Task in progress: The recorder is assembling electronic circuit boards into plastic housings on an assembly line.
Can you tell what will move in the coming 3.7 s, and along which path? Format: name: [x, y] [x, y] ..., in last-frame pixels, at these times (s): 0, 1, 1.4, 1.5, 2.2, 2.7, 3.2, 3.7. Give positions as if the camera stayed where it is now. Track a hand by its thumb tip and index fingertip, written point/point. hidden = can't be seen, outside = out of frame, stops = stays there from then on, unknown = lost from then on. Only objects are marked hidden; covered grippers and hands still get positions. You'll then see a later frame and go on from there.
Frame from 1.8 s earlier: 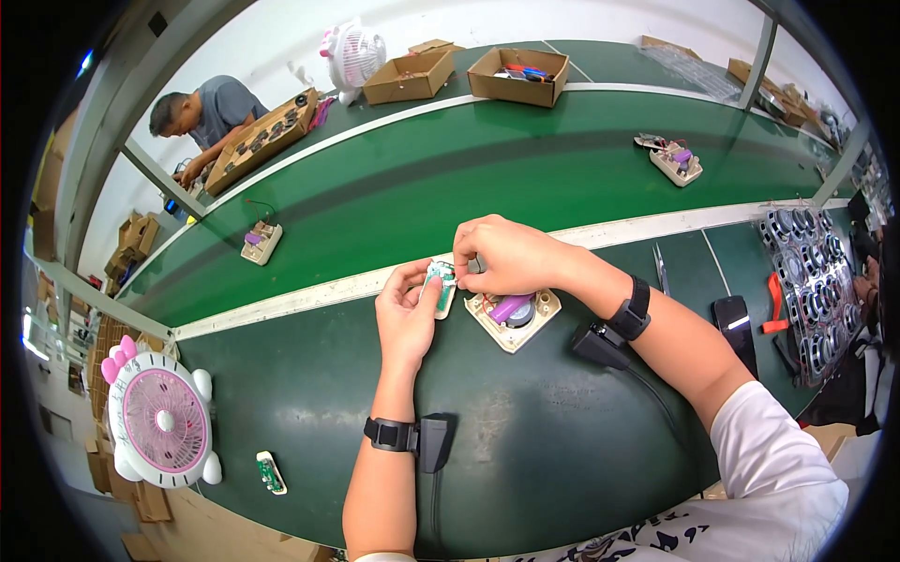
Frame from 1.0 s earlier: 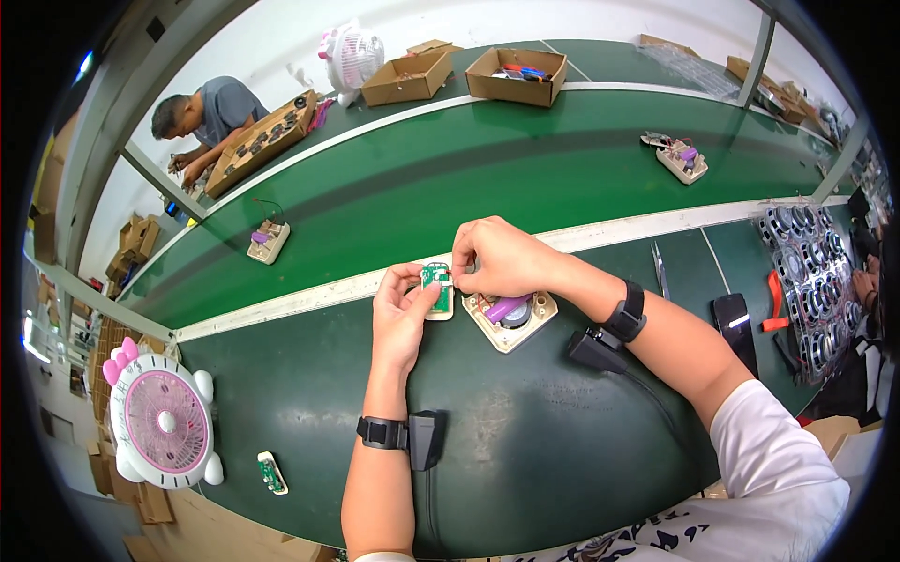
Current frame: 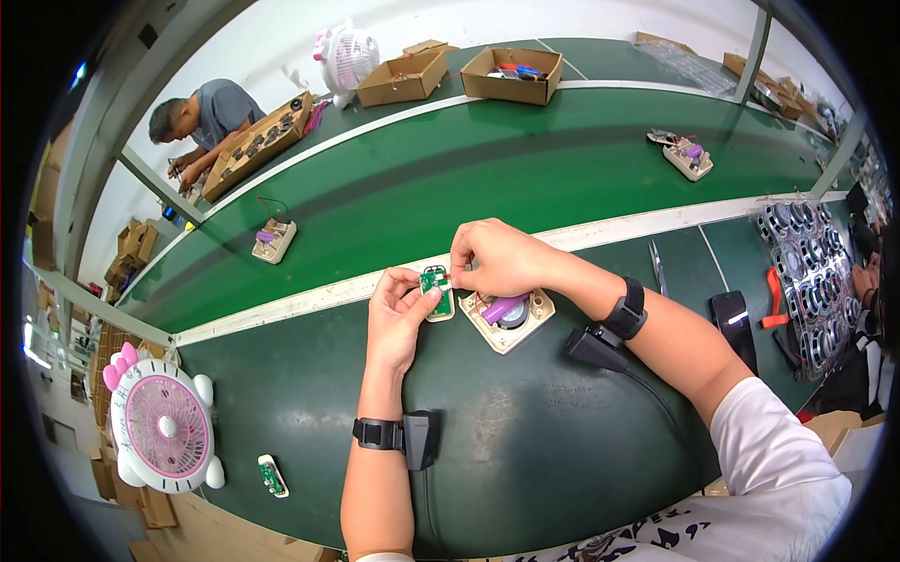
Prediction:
right hand: [462, 281]/[465, 276] [462, 281]/[466, 279] [457, 279]/[463, 278] [456, 279]/[462, 278] [456, 279]/[462, 272] [453, 284]/[466, 272] [449, 283]/[466, 272] [491, 329]/[482, 287]

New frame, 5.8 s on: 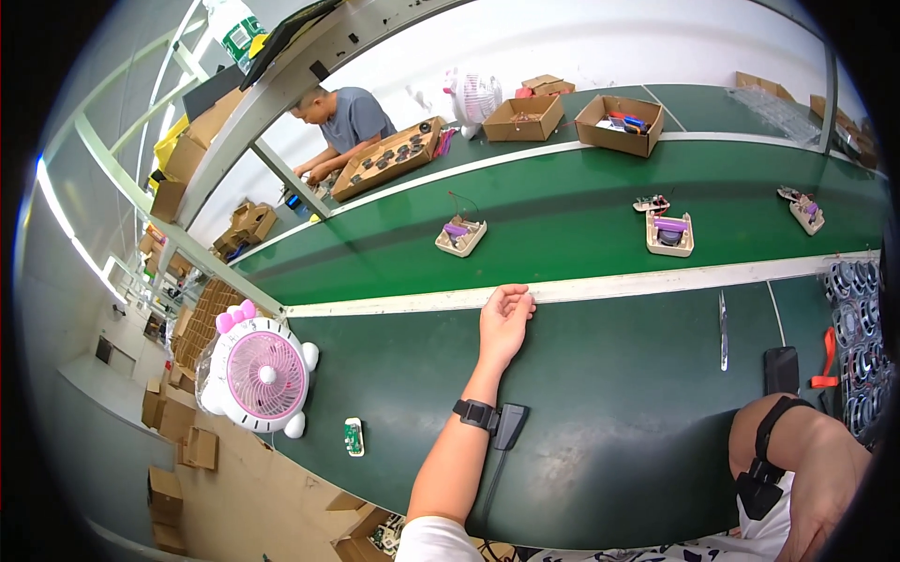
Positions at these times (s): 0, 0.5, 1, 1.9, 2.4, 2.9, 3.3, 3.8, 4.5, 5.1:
green circuit board on cream panel: [354, 437] [354, 437] [354, 437] [465, 323] [478, 291] [479, 292] [509, 286] [548, 292] stops
cream speaker housing with purple battery: [460, 236] [460, 236] [460, 236] [460, 236] [460, 236] [490, 244] [591, 325] [608, 345] stops
left hand: [528, 296]/[527, 290] [526, 296]/[526, 291] [525, 307]/[518, 284] [478, 311]/[478, 318] [469, 277]/[480, 279] [472, 278]/[478, 280] [507, 279]/[504, 271] [550, 290]/[537, 268] [545, 292]/[534, 281] [546, 295]/[528, 288]

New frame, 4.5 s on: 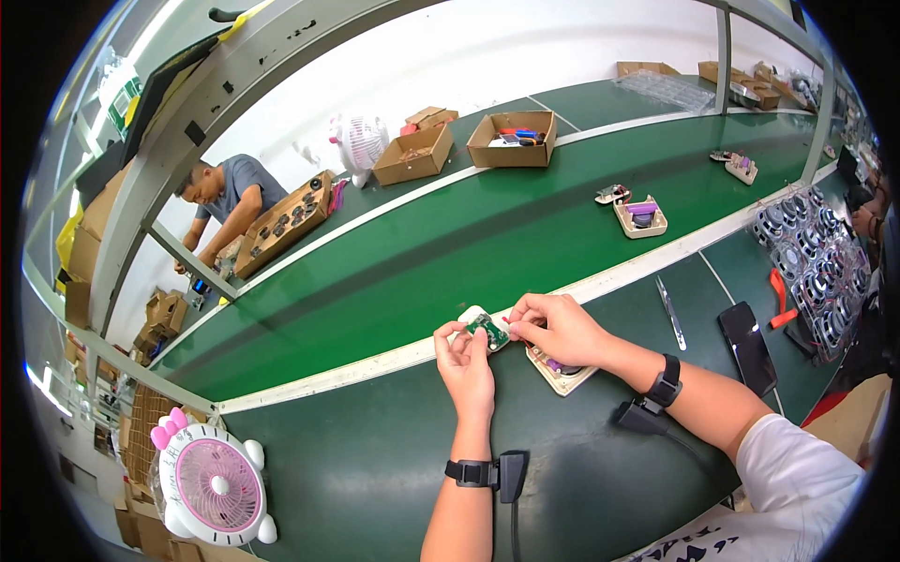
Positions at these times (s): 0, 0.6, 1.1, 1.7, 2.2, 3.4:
green circuit board on cream panel: [485, 330] [487, 332] [493, 326] [494, 328] [499, 326] [506, 327]
left hand: [479, 331]/[464, 322] [481, 334]/[460, 331] [486, 332]/[466, 344] [487, 335]/[474, 317] stops
right hand: [516, 328]/[516, 329] [515, 332]/[515, 333] [514, 331]/[514, 334] [515, 330]/[513, 336] [512, 328]/[514, 334] [532, 342]/[543, 341]

